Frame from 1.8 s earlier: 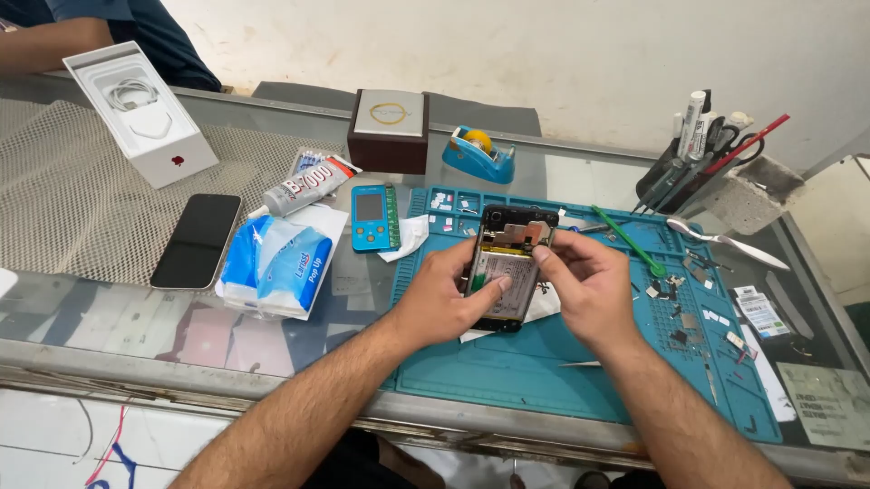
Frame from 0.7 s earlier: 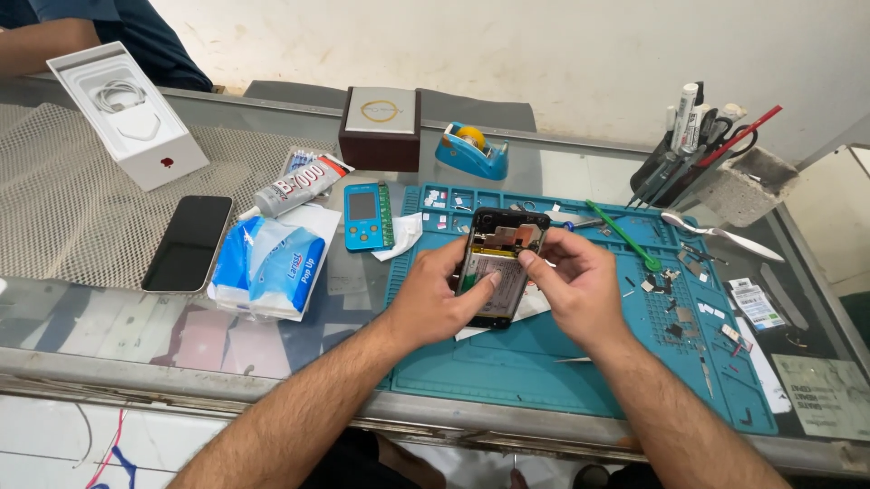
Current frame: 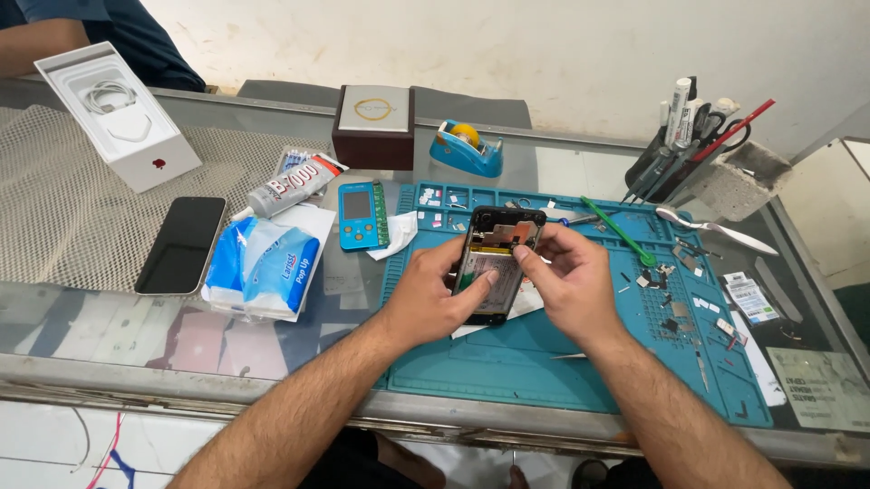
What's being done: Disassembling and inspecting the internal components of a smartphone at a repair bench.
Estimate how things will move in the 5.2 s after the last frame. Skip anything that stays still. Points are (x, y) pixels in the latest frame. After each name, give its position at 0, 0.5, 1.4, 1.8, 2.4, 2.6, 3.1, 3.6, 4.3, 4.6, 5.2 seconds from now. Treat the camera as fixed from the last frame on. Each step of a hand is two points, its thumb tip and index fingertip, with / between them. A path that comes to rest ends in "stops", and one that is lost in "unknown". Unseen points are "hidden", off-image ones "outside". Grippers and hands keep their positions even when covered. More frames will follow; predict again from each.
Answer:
opened smartphone with exposed battery: (496, 264) (486, 255) (556, 275) (553, 272) (554, 273) (552, 272) (532, 270) (571, 356) (584, 370) (586, 368) (590, 347)
left hand: (494, 267)/(499, 256) (496, 260)/(491, 229) (553, 281)/(559, 241) (557, 281)/(566, 240) (543, 287)/(560, 243) (541, 284)/(558, 242) (516, 232)/(535, 215) (559, 343)/(610, 312) (553, 365)/(613, 338) (556, 363)/(614, 340) (580, 361)/(603, 351)
right hand: (518, 248)/(514, 233) (491, 276)/(505, 216) (553, 304)/(553, 216) (543, 307)/(559, 213) (545, 306)/(561, 212) (541, 305)/(563, 214) (556, 278)/(561, 246) (574, 385)/(596, 324) (564, 394)/(585, 339) (565, 389)/(558, 352) (563, 359)/(585, 312)

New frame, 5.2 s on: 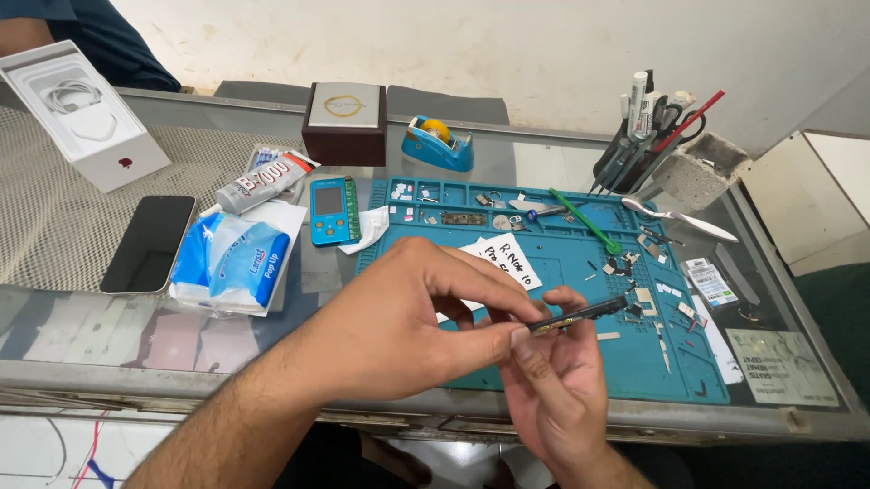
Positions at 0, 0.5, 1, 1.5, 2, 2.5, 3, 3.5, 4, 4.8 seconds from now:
opened smartphone with exposed battery: (541, 326) (544, 329) (538, 318) (516, 339) (515, 340) (531, 325) (537, 319) (581, 231) (526, 241) (489, 266)
left hand: (524, 336)/(546, 326) (522, 335)/(548, 337) (523, 322)/(531, 328) (516, 317)/(546, 322) (513, 319)/(540, 322) (516, 320)/(532, 314) (508, 310)/(518, 323) (451, 228)/(454, 222) (437, 259)/(441, 244) (462, 281)/(461, 253)
right hand: (521, 341)/(543, 296) (520, 341)/(543, 275) (520, 341)/(545, 268) (526, 348)/(545, 270) (525, 349)/(544, 270) (526, 351)/(555, 273) (528, 347)/(553, 287) (601, 238)/(610, 196) (528, 252)/(532, 206) (506, 269)/(533, 233)

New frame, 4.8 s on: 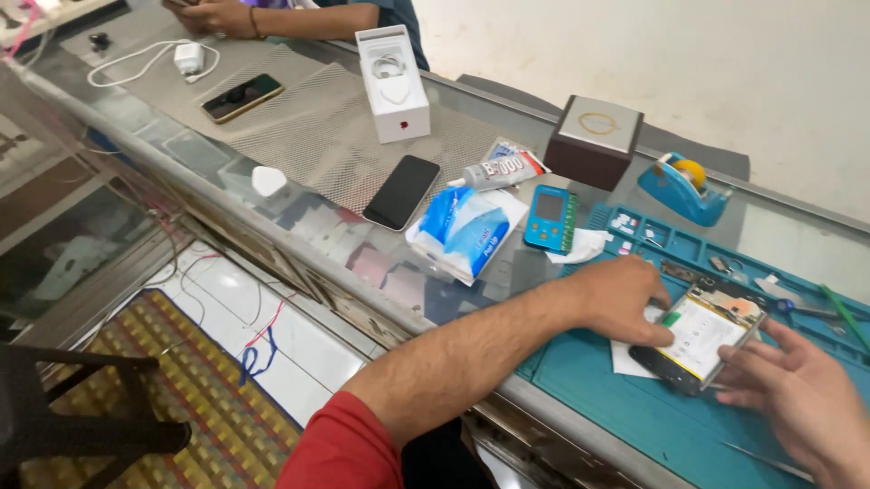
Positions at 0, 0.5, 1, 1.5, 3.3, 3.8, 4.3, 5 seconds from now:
opened smartphone with exposed battery: (699, 336) (690, 343) (683, 342) (679, 343) (693, 336) (685, 322) (684, 325) (692, 343)
left hand: (669, 338)/(668, 308) (675, 340)/(664, 311) (663, 338)/(661, 314) (658, 341)/(662, 309) (681, 371)/(695, 305) (665, 342)/(666, 321) (656, 347)/(663, 314) (681, 385)/(665, 316)
right hand: (722, 348)/(769, 323) (726, 349)/(760, 331) (725, 352)/(784, 303) (765, 459)/(758, 416) unknown

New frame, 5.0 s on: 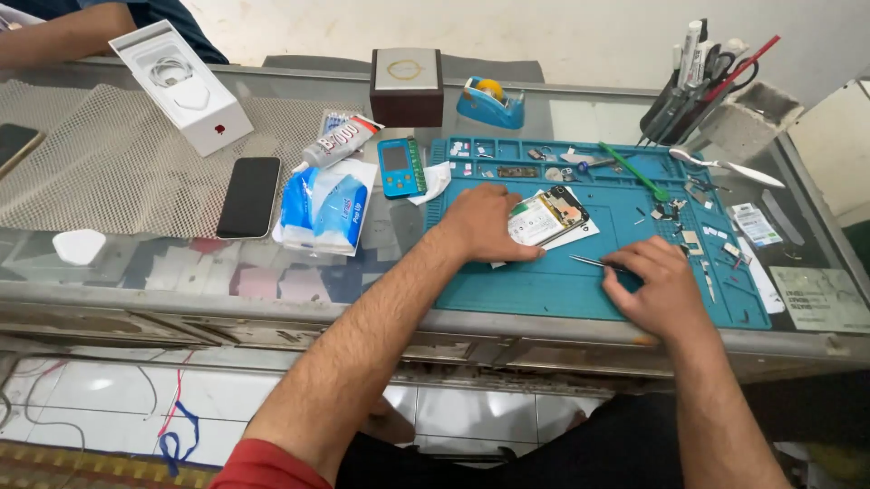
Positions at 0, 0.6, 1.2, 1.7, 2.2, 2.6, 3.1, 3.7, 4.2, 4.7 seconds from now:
opened smartphone with exposed battery: (538, 220) (538, 221) (531, 197) (537, 220) (534, 222) (532, 223) (536, 215) (534, 217) (530, 222) (595, 219)
left hand: (542, 254)/(516, 209) (533, 254)/(512, 209) (518, 235)/(513, 174) (524, 256)/(513, 206) (527, 254)/(513, 205) (527, 255)/(513, 205) (554, 208)/(559, 201) (535, 210)/(535, 189) (521, 250)/(500, 207) (591, 263)/(573, 203)
right hand: (605, 270)/(604, 263) (609, 268)/(610, 262) (646, 246)/(638, 236) (650, 205)/(642, 197) (648, 186)/(647, 173) (645, 179)/(648, 168) (574, 196)/(585, 184) (603, 183)/(602, 170) (613, 226)/(613, 215) (605, 277)/(595, 272)

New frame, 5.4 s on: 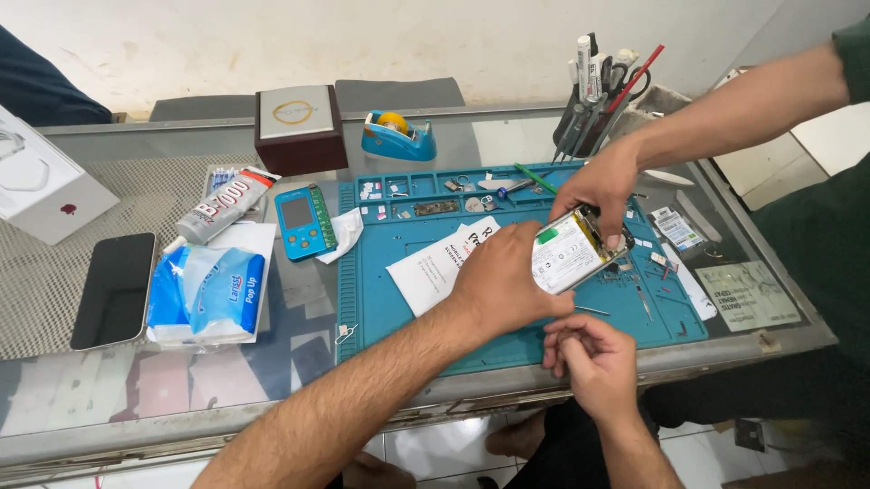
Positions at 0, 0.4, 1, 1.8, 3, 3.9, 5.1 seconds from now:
opened smartphone with exposed battery: (567, 253) (598, 241) (786, 186) hidden hidden hidden hidden
small metal SIM ejector pin: (345, 331) (345, 331) (345, 331) (347, 329) (323, 330) (363, 377) (689, 308)
left hand: (569, 299)/(540, 251) (601, 288)/(536, 209) (396, 233)/(392, 219) (349, 332)/(345, 304) (331, 341)/(326, 337) (336, 405)/(335, 403) (348, 343)/(344, 322)
right hand: (563, 338)/(546, 333) (562, 341)/(543, 334) (557, 331)/(540, 332) (553, 326)/(543, 326) (538, 328)/(537, 329) (389, 370)/(383, 363) (699, 313)/(693, 309)

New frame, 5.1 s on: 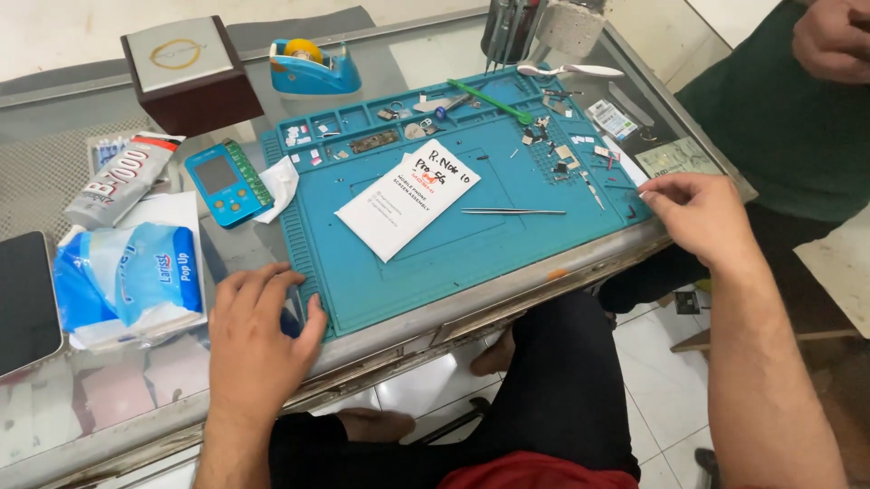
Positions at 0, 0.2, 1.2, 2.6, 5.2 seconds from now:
small metal SIM ejector pin: (636, 192) (633, 191) (611, 140) (591, 135) hidden
left hand: (311, 300)/(301, 280) (312, 299)/(301, 282) (313, 301)/(301, 283) (314, 300)/(300, 282) (302, 313)/(302, 315)
right hand: (645, 195)/(640, 193) (643, 193)/(634, 194) (621, 144)/(611, 147) (597, 131)/(592, 129) unknown

